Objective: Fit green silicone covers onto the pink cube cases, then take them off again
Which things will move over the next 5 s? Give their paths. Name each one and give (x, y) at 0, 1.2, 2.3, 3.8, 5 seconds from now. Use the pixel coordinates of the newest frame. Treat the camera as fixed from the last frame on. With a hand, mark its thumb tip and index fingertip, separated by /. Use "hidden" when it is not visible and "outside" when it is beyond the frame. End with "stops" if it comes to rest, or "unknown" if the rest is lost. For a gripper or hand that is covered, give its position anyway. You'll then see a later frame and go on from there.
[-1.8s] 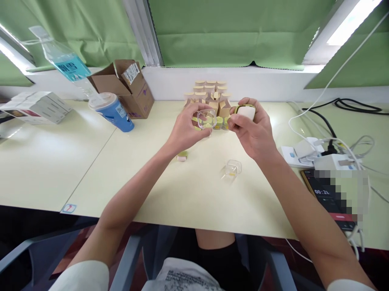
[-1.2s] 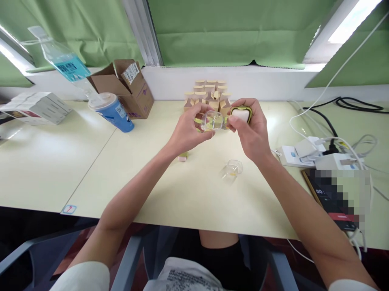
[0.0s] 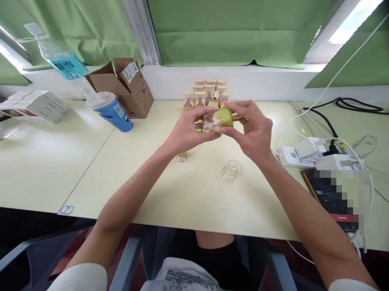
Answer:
clear plastic case: (210, 124) (224, 127) (225, 128) hidden hidden
green and pink silicone cube: (182, 157) (182, 157) (182, 157) (208, 119) (212, 114)
clear plastic case: (231, 171) (231, 171) (231, 171) (228, 123) (229, 116)
left hand: (225, 135)/(222, 113) (224, 123)/(217, 112) (192, 134)/(188, 122) (217, 133)/(210, 110) (220, 128)/(211, 113)
right hand: (219, 129)/(222, 102) (211, 131)/(217, 114) (218, 134)/(223, 133) (219, 132)/(220, 111) (221, 127)/(222, 105)

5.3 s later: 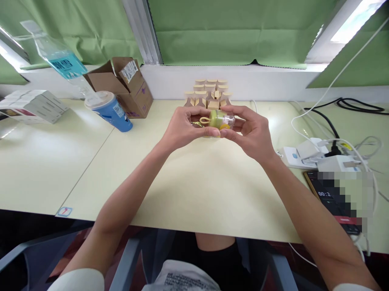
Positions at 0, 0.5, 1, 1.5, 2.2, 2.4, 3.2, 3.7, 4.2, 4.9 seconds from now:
green and pink silicone cube: (216, 119) (224, 120) (239, 117) (231, 130) stops
clear plastic case: (227, 121) (227, 128) (238, 123) (230, 135) stops
left hand: (227, 135)/(217, 121) (226, 122)/(221, 118) (177, 108)/(174, 108) unknown
right hand: (218, 133)/(218, 110) (215, 137)/(221, 109) (228, 123)/(234, 112) (222, 136)/(235, 115) (230, 116)/(226, 116) (237, 115)/(232, 115) (223, 155)/(221, 157) (218, 158)/(215, 162) stops

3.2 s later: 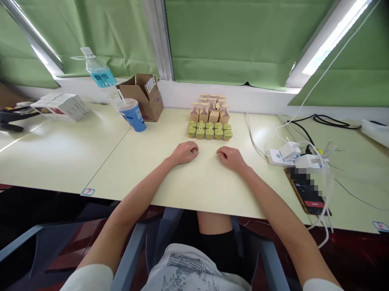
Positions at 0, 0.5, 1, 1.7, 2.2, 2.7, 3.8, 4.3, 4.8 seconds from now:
green and pink silicone cube: (191, 130) (191, 130) (191, 130) (191, 130) (191, 130) hidden (192, 154) (184, 139) (187, 155)
clear plastic case: (191, 135) (191, 135) (191, 135) (191, 135) (191, 135) hidden (192, 159) (197, 155) (216, 157)
green and pink silicone cube: (200, 132) (200, 132) (200, 132) (200, 132) (200, 132) (200, 130) (202, 153) (205, 154) (205, 154)
clear plastic case: (200, 137) (200, 137) (200, 137) (200, 137) (200, 137) (200, 135) (202, 159) stops
green and pink silicone cube: (192, 124) (192, 124) (192, 124) (192, 124) (192, 124) hidden (193, 144) (198, 143) (198, 143)
green and pink silicone cube: (201, 124) (201, 124) (201, 124) (201, 124) (201, 124) (202, 125) (201, 145) stops
left hand: (195, 152)/(196, 154) (205, 157)/(204, 160) (204, 156)/(204, 159) (203, 155)/(203, 159) (198, 144)/(193, 132) (203, 140)/(205, 121) (192, 153)/(191, 154) (182, 134)/(178, 137) (187, 151)/(185, 150)
right hand: (222, 152)/(220, 155) (217, 155)/(214, 159) (218, 155)/(214, 158) (218, 155)/(214, 158) (218, 155)/(214, 158) (217, 155)/(213, 158) (201, 150)/(199, 150) (194, 160)/(194, 149) (212, 163)/(209, 152)

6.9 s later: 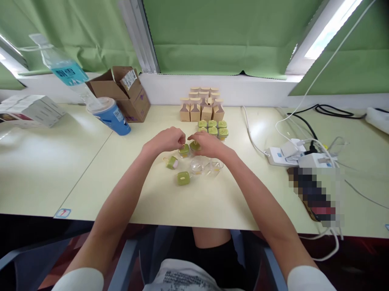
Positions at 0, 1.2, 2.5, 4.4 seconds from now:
green and pink silicone cube: (185, 150) hidden (162, 151) (162, 151)
green and pink silicone cube: (194, 146) (194, 147) (176, 148) (178, 144)
clear plastic case: (195, 151) (194, 152) (203, 148) hidden
left hand: (181, 146)/(181, 148) (193, 143)/(193, 146) (173, 143)/(172, 143) (175, 121)/(180, 121)
right hand: (195, 153)/(188, 140) (188, 157)/(192, 150) (207, 153)/(205, 142) unknown

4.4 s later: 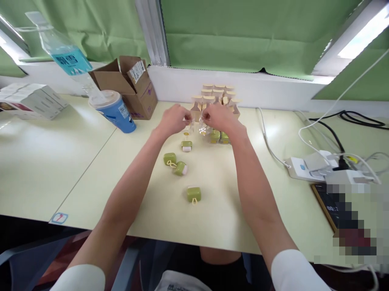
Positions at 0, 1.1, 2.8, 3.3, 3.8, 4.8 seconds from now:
green and pink silicone cube: (215, 135) (215, 135) (218, 133) (222, 149) (205, 175) (205, 175)
green and pink silicone cube: (217, 125) (217, 125) (217, 125) (217, 125) (218, 125) (218, 163)
left hand: (186, 120)/(191, 121) (196, 128)/(196, 129) (217, 144)/(222, 110) unknown

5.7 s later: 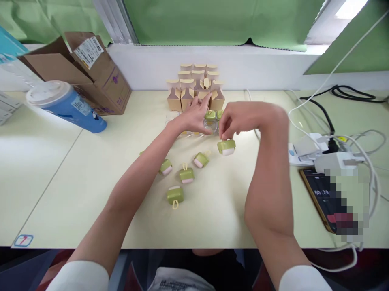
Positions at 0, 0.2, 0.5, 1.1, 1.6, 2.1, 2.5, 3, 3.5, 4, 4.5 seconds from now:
green and pink silicone cube: (221, 115) (221, 115) (221, 115) (221, 115) (221, 115) (221, 115) (221, 115) (246, 105) (255, 142) (253, 149) hidden
green and pink silicone cube: (222, 128) (222, 128) (222, 128) (222, 128) (225, 123) (255, 129) (243, 151) (243, 151) (243, 151) (243, 151) hidden
green and pink silicone cube: hidden hidden hidden hidden hidden hidden hidden hidden (168, 143) (166, 146) (191, 122)
green and pink silicone cube: (227, 147) (216, 155) stops
green and pink silicone cube: (210, 115) (210, 115) (210, 120) (232, 150) (230, 152) stops
left hand: (212, 137)/(213, 94) (214, 139)/(214, 95) (211, 138)/(214, 94) (210, 140)/(214, 99) (223, 137)/(231, 96) (220, 136)/(227, 95) (223, 139)/(226, 94) (231, 138)/(232, 92) (168, 139)/(162, 130) (172, 152)/(168, 139) (194, 123)/(191, 116)
right hand: (225, 137)/(222, 140) (216, 136)/(215, 138) (213, 112)/(210, 111) (230, 142)/(231, 141) (229, 124)/(226, 122) (259, 122)/(257, 121) (233, 119)/(231, 117) (248, 98)/(247, 101) (254, 136)/(254, 136) (259, 106)/(256, 109) (184, 135)/(186, 114)

